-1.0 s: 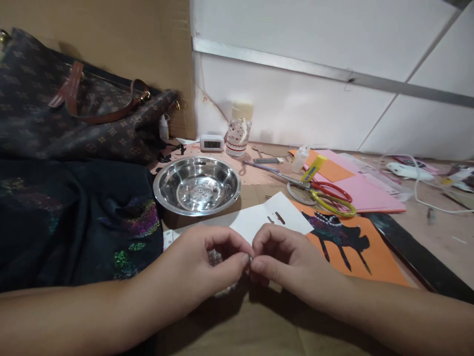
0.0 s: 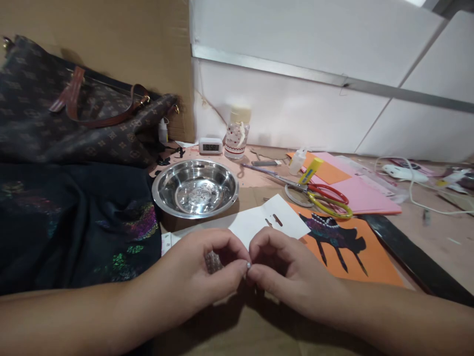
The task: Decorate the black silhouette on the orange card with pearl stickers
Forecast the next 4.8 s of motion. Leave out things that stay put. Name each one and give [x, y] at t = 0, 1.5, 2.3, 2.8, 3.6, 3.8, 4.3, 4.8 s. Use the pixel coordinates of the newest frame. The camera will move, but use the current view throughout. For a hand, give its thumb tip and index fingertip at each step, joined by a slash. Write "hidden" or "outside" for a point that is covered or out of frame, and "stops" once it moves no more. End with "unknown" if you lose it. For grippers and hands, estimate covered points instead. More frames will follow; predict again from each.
left hand: [249, 264]/[247, 273] [253, 268]/[254, 271] [255, 269]/[259, 275] [260, 270]/[257, 285] [251, 276]/[247, 280] [249, 280]/[240, 279] [255, 269]/[255, 272] [252, 273]/[249, 277]
right hand: [243, 270]/[254, 265] [247, 266]/[256, 268] [250, 255]/[255, 257] [254, 258]/[254, 262] [252, 265]/[250, 266] [241, 274]/[249, 268] [250, 257]/[251, 261] [248, 264]/[252, 267]

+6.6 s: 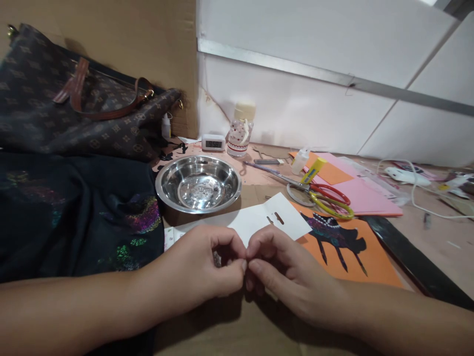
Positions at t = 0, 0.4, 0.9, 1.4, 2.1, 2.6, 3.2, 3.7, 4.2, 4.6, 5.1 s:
left hand: [244, 270]/[247, 276] [247, 264]/[261, 275] [248, 263]/[251, 275] [242, 263]/[249, 275] [251, 258]/[259, 278] [243, 265]/[251, 279] [243, 266]/[247, 280] [239, 262]/[240, 274] [240, 255]/[253, 275] [249, 254]/[253, 277] [246, 251]/[242, 274]
right hand: [250, 259]/[249, 260] [254, 248]/[255, 252] [251, 254]/[251, 256] [249, 264]/[253, 259] [254, 247]/[254, 252] [250, 258]/[254, 261] [250, 262]/[253, 261] [246, 265]/[254, 260] [251, 254]/[254, 256] [252, 251]/[255, 256] [248, 259]/[254, 256]

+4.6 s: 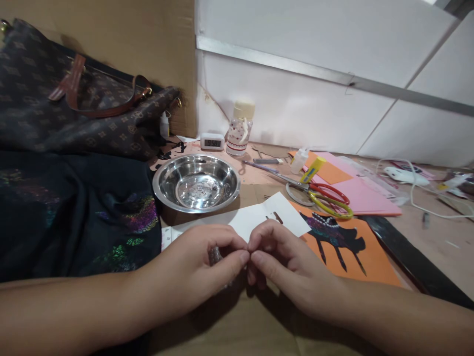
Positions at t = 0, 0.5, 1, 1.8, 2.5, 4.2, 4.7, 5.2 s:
small pearl sticker piece: [249, 253] [245, 264] [246, 254] [251, 240] hidden hidden hidden hidden
left hand: [247, 254]/[252, 277] [244, 251]/[240, 274] [242, 258]/[233, 276] [240, 243]/[254, 259] [234, 246]/[229, 253] unknown
right hand: [250, 251]/[253, 256] [246, 259]/[252, 256] [244, 263]/[249, 259] [249, 242]/[250, 242] [246, 236]/[242, 243] [254, 231]/[249, 235] [254, 233]/[248, 238] [253, 234]/[247, 238]

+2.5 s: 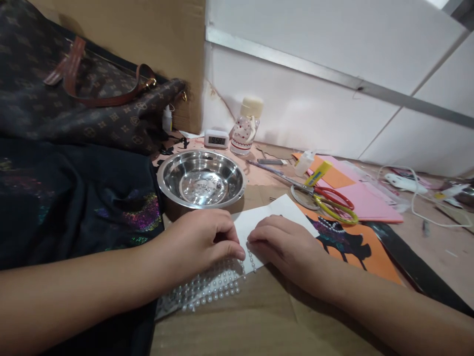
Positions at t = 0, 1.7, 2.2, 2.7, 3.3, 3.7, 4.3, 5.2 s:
right hand: [253, 240]/[249, 246] [262, 235]/[257, 239] [261, 237]/[254, 242] stops

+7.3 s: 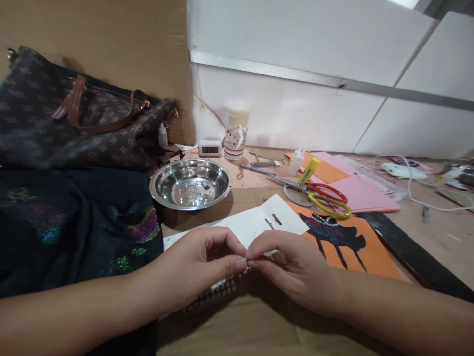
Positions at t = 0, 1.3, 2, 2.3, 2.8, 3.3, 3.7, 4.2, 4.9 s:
left hand: [250, 265]/[246, 264] [251, 266]/[247, 269] [248, 270]/[244, 267] [243, 273]/[241, 268] [238, 277]/[241, 272] [237, 278]/[241, 281] [240, 270]/[239, 272] [241, 268]/[240, 276] [244, 256]/[242, 272]
right hand: [250, 257]/[249, 267] [252, 261]/[241, 268] [248, 266]/[240, 270] [250, 266]/[241, 270] [248, 271]/[243, 275] [249, 278]/[244, 287] [248, 272]/[241, 266] [247, 266]/[246, 267] [256, 258]/[250, 262]

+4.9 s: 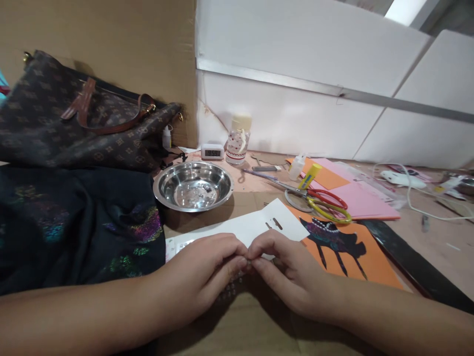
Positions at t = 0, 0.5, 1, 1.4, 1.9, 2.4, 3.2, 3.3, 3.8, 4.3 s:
small pearl sticker piece: [247, 261] [247, 257] [246, 261] [246, 264] [245, 268] [245, 269] [248, 252] [246, 246] [248, 256] [248, 256]
left hand: [245, 259]/[243, 276] [247, 265]/[248, 277] [234, 274]/[239, 286] [233, 275]/[238, 285] [239, 269]/[240, 281] [241, 263]/[243, 279] [242, 254]/[245, 268] [244, 251]/[249, 262] [247, 258]/[248, 256] [243, 257]/[249, 265]
right hand: [257, 261]/[252, 266] [253, 261]/[249, 263] [248, 272]/[245, 275] [249, 272]/[246, 276] [253, 266]/[247, 267] [255, 262]/[250, 262] [254, 251]/[252, 254] [253, 248]/[249, 251] [247, 258]/[250, 266] [244, 257]/[253, 265]

